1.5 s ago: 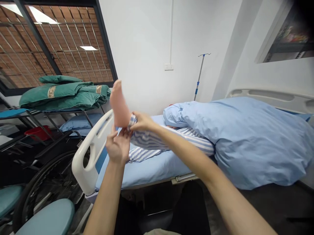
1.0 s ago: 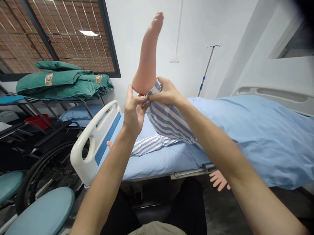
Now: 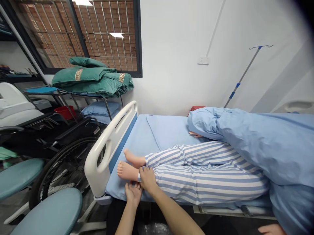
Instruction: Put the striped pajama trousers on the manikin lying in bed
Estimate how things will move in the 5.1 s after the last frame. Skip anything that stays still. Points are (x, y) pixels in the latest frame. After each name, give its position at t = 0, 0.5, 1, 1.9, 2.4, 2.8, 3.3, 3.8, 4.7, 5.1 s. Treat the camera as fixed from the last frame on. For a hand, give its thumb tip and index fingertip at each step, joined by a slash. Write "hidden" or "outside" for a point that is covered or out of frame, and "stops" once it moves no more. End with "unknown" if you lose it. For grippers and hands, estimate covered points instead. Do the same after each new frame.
manikin's left leg in striped pajamas: (189, 183) (199, 164) (258, 123) (191, 183) (191, 187) (195, 179) (222, 138) (245, 130) (192, 183) (191, 183)
left hand: (129, 181)/(133, 179) (128, 165)/(137, 156) unknown
right hand: (142, 178)/(141, 171) (150, 162)/(152, 145) outside (141, 177)/(141, 168) (142, 179)/(141, 172) (141, 173)/(143, 164) (230, 112)/(219, 96) (302, 78)/(267, 75) (143, 178)/(142, 170) (143, 179)/(142, 170)

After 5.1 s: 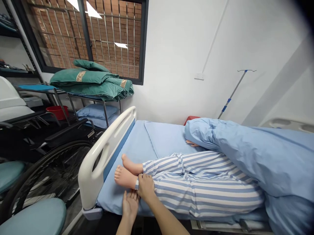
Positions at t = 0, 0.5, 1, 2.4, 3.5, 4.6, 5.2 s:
manikin's right leg in striped pajamas: (179, 164) (179, 164) (177, 162) (177, 157) (193, 135) (177, 161) (181, 160)
left hand: (129, 191)/(132, 189) (134, 194)/(134, 196) (162, 166)/(161, 157) (146, 166)/(149, 157) (178, 158)/(174, 151) (148, 170)/(151, 160) (148, 168)/(150, 158)
right hand: (140, 188)/(140, 178) (152, 179)/(152, 171) (183, 171)/(182, 173) (181, 167)/(181, 166) (204, 144)/(202, 142) (184, 165)/(183, 166) (195, 158)/(191, 158)

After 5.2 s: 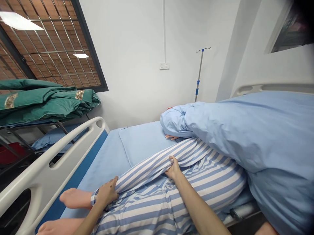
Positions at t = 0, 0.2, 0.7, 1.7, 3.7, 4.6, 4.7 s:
manikin's right leg in striped pajamas: (159, 163) (158, 154) (162, 136) (164, 131) (160, 164) (155, 157) (155, 156)
left hand: (114, 194)/(118, 177) (119, 187)/(119, 172) (139, 173)/(136, 165) (147, 168)/(143, 159) (109, 201)/(115, 182) (106, 177)/(110, 167) (105, 173)/(109, 163)
right hand: (169, 157)/(165, 158) (172, 154)/(167, 153) (178, 151)/(173, 148) (176, 151)/(171, 147) (172, 159)/(171, 159) (165, 162)/(165, 161) (164, 164)/(164, 163)

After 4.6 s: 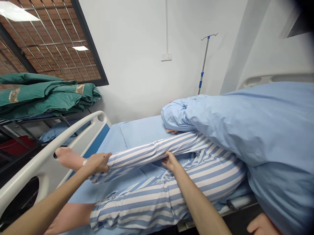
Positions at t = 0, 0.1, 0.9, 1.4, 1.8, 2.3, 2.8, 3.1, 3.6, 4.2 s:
manikin's right leg in striped pajamas: (155, 150) (154, 149) (155, 132) (169, 117) (168, 117) (167, 120) (161, 131) (159, 138) (155, 148) (156, 152)
left hand: (107, 168)/(111, 159) (106, 164)/(109, 155) (112, 157)/(114, 145) (137, 156)/(135, 147) (147, 158)/(143, 153) (142, 162)/(139, 150) (121, 167)/(121, 153) (110, 170)/(113, 153) (104, 171)/(109, 157) (109, 170)/(115, 157)
right hand: (165, 156)/(165, 154) (163, 157)/(163, 156) (159, 138)/(159, 134) (169, 123)/(167, 121) (170, 124)/(169, 122) (169, 128)/(167, 125) (163, 139)/(161, 136) (161, 146)/(159, 141) (158, 157)/(159, 154) (155, 161)/(156, 160)

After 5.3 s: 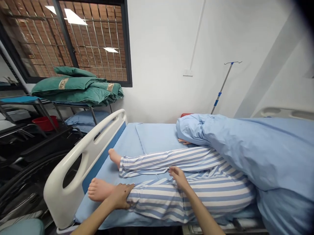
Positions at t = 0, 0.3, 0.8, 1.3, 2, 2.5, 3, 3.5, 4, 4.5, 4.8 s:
manikin's left leg in striped pajamas: (174, 197) (181, 202) (190, 202) (212, 190) (221, 170) (220, 168) (209, 181) (188, 206) (194, 211) (229, 184) (236, 173)
left hand: (129, 205)/(137, 184) (124, 202)/(135, 187) (123, 195)/(133, 183) unknown
right hand: (171, 172)/(170, 169) (179, 216)/(176, 214) (173, 212)/(173, 206) (198, 204)/(195, 195) (221, 189)/(219, 183) (221, 186)/(218, 178) (201, 196)/(199, 189) (181, 215)/(179, 207) (184, 220)/(181, 210) (228, 206)/(225, 190) (234, 196)/(232, 182)

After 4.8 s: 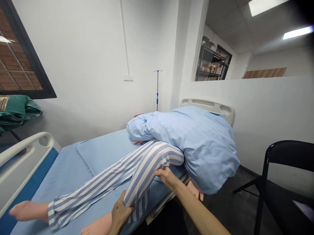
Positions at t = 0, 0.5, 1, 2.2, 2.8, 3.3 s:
manikin's left leg in striped pajamas: (155, 157) (149, 166) (132, 194) (154, 160) (148, 169) (130, 194)
left hand: (130, 205)/(130, 191) (115, 217)/(119, 200) outside/(81, 229) (127, 213)/(127, 196) (105, 221)/(110, 199) outside/(75, 221)
right hand: (156, 172)/(155, 164) (151, 181)/(151, 178) (138, 204)/(135, 198) (159, 174)/(157, 167) (154, 180)/(153, 176) (133, 209)/(134, 209)

